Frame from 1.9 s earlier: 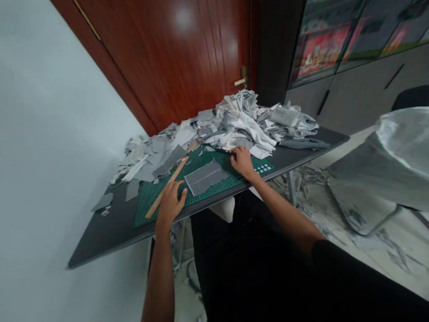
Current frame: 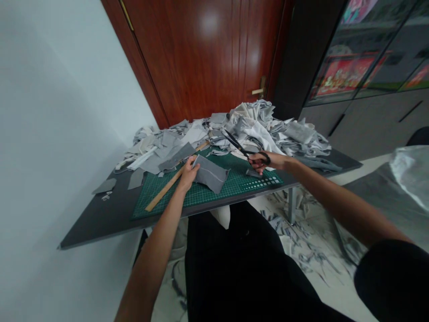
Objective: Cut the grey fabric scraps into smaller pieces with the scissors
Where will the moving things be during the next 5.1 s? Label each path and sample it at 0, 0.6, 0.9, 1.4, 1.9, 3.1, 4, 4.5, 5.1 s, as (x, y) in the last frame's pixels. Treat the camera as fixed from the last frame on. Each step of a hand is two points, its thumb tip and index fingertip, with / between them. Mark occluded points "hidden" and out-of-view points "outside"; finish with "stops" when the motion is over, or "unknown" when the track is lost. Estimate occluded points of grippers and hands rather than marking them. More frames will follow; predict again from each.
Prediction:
black scissors: (244, 150) (250, 189) (243, 186) (240, 185) (240, 186) (241, 186) (238, 186) (234, 184) (229, 183)
left hand: (197, 165)/(197, 158) (222, 188)/(223, 185) (220, 188)/(223, 187) (217, 188)/(220, 191) (216, 188)/(220, 191) (217, 188)/(220, 191) (216, 186)/(219, 189) (213, 185)/(217, 187) (215, 187)/(219, 191)
right hand: (247, 160)/(252, 166) (258, 191)/(265, 202) (249, 185)/(256, 197) (245, 185)/(254, 195) (246, 190)/(255, 197) (248, 194)/(261, 192) (243, 183)/(251, 196) (239, 179)/(246, 196) (231, 178)/(240, 195)

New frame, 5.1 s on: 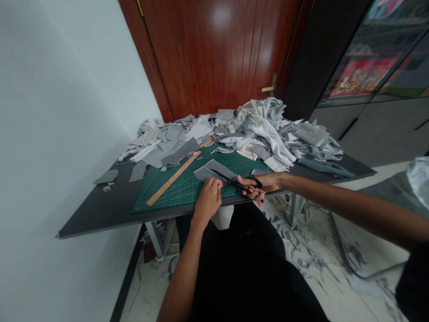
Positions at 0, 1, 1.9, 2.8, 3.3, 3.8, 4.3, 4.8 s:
black scissors: (235, 182) (233, 184) (235, 185) (231, 181) (228, 179) stops
right hand: (238, 177)/(245, 195) (236, 186)/(244, 197) (238, 189)/(248, 193) (231, 175)/(239, 192) (226, 174)/(235, 190) (224, 180)/(234, 189) (226, 184)/(236, 189) (226, 179)/(235, 188)

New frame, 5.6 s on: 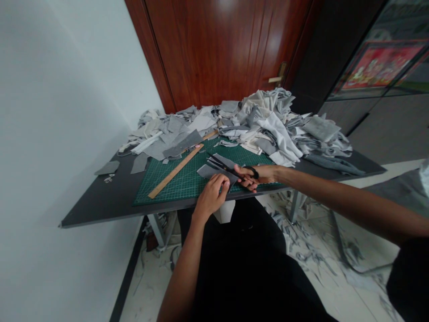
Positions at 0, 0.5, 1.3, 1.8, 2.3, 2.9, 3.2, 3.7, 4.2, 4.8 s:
black scissors: (232, 170) (248, 161) (245, 156) (244, 150) (242, 150) (244, 149) (252, 148) (239, 152) (239, 147) (253, 142)
right hand: (234, 166)/(241, 182) (249, 162)/(258, 172) (250, 167)/(258, 161) (253, 156)/(250, 157) (249, 159)/(247, 159) (253, 160)/(255, 157) (249, 157)/(258, 162) (250, 162)/(252, 161) (250, 155)/(247, 155) (249, 149)/(253, 154)

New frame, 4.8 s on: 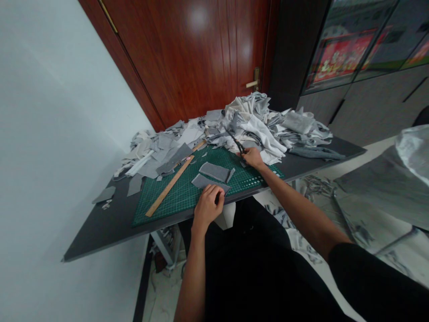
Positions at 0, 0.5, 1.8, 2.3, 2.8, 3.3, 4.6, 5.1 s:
black scissors: (239, 146) (261, 140) (223, 159) (260, 142) (228, 152) (258, 147) (238, 144) (261, 152)
right hand: (236, 153)/(241, 157) (255, 137)/(255, 148) (235, 166)/(235, 165) (251, 141)/(255, 152) (235, 164)/(238, 162) (263, 162)/(268, 161) (233, 151)/(241, 159) (279, 157)/(273, 149)

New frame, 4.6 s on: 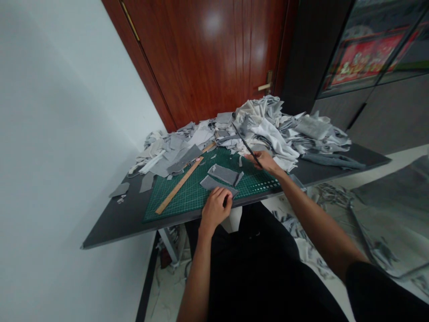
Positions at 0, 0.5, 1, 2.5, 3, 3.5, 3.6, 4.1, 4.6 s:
black scissors: (248, 148) (271, 156) (248, 142) (242, 147) (237, 157) (237, 147) (241, 151) (245, 158) (234, 151)
right hand: (243, 154)/(251, 162) (291, 163)/(285, 153) (256, 151)/(258, 149) (248, 156)/(257, 151) (245, 164)/(251, 160) (247, 158)/(253, 149) (248, 160)/(255, 152) (252, 165)/(254, 158) (244, 161)/(247, 155)

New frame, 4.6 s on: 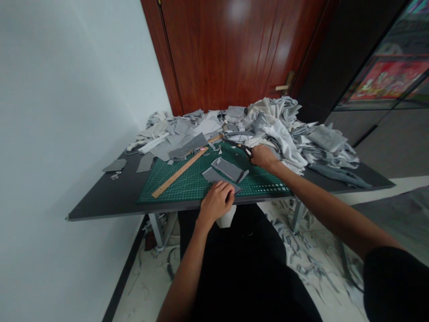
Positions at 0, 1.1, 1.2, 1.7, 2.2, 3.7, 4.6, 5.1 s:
black scissors: (241, 148) (232, 148) (229, 149) (239, 147) (234, 153) (238, 155) (241, 153) hidden
right hand: (250, 159)/(254, 154) (236, 158)/(243, 153) (238, 156)/(239, 148) (243, 159)/(251, 147) (237, 166)/(244, 153) (242, 167)/(251, 159) (246, 165)/(252, 157) unknown

